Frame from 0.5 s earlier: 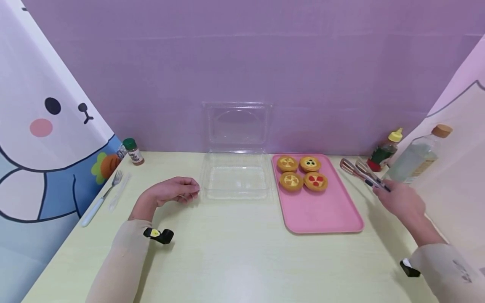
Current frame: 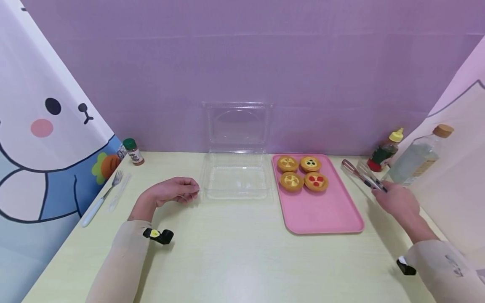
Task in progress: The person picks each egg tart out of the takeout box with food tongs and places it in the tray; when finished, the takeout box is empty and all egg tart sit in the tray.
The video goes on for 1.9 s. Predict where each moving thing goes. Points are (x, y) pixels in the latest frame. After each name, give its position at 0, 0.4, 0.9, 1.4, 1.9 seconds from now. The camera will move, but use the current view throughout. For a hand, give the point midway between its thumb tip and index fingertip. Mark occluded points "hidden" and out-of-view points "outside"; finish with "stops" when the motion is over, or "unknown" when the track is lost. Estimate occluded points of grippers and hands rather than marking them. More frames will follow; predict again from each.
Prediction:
metal food tongs: (370, 179) (369, 181) (369, 187) (370, 190) (371, 191)
right hand: (376, 189) (374, 192) (374, 198) stops

